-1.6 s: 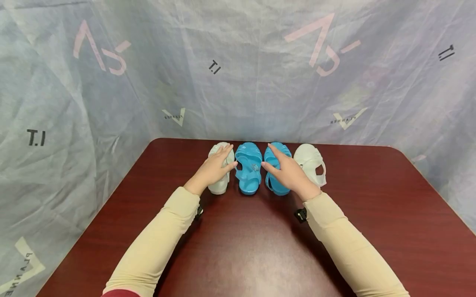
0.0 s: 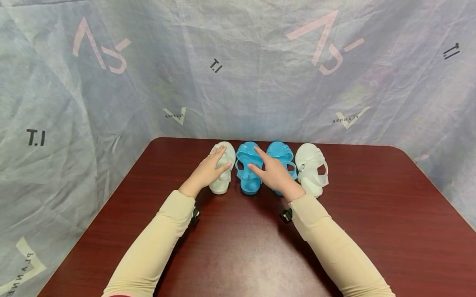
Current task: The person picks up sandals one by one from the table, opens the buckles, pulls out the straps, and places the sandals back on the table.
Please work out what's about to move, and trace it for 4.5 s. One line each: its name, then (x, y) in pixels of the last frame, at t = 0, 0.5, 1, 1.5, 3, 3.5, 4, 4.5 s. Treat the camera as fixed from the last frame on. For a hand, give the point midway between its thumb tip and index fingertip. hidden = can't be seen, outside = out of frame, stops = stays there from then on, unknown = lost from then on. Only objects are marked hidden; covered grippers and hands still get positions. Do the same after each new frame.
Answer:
left hand: (229, 155) (225, 155) (221, 155) (219, 155) (215, 161) (217, 165) stops
right hand: (252, 156) (248, 156) (242, 157) (237, 158) (234, 163) (232, 166) (232, 164) (234, 158)

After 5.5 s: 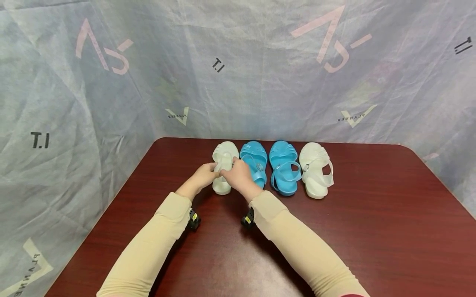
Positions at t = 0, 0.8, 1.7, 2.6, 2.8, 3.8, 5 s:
white sandal: (225, 167) (225, 166) (225, 168) (224, 172) (223, 173) (224, 176) (223, 178)
left hand: (221, 167) (221, 170) (220, 172) (220, 177) (220, 177) (219, 181) (219, 184)
right hand: (229, 162) (226, 164) (231, 167) (230, 171) (229, 173) (231, 178) (228, 183)

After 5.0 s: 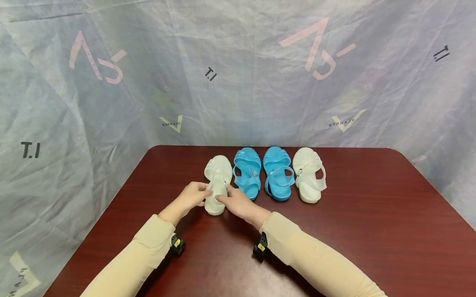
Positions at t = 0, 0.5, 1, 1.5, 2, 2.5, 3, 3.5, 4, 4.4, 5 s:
white sandal: (217, 184) (217, 186) (217, 187) (216, 188) (216, 189) (216, 190) (216, 190) (216, 191) (216, 194) stops
right hand: (222, 188) (223, 191) (222, 192) (221, 194) (221, 195) (221, 197) (222, 197) (221, 199) stops

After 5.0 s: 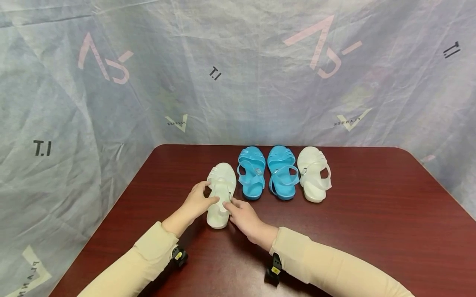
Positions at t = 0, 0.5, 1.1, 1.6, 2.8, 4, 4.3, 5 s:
left hand: (214, 191) (226, 182) (232, 188) (230, 194) (227, 198) (230, 202) (232, 200) (235, 202)
right hand: (227, 201) (230, 204) (229, 205) (229, 206) (230, 203) (232, 194) (236, 198) (240, 209)

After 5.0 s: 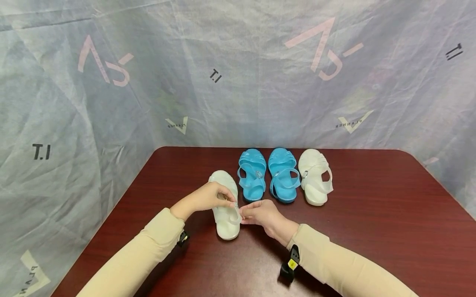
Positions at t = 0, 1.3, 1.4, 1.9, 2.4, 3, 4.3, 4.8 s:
right hand: (241, 212) (238, 212) (238, 211) (238, 208) (239, 204) (238, 201) (238, 204) (232, 204)

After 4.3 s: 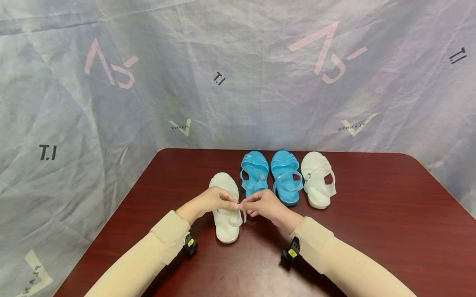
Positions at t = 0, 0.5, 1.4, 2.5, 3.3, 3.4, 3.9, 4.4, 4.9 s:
left hand: (239, 207) (235, 203) (227, 201) (222, 202) (208, 186) (207, 188) (216, 218) (217, 227) (217, 226)
right hand: (241, 206) (235, 206) (239, 205) (240, 205) (243, 207) (242, 210) (239, 219) (235, 222) (234, 222)

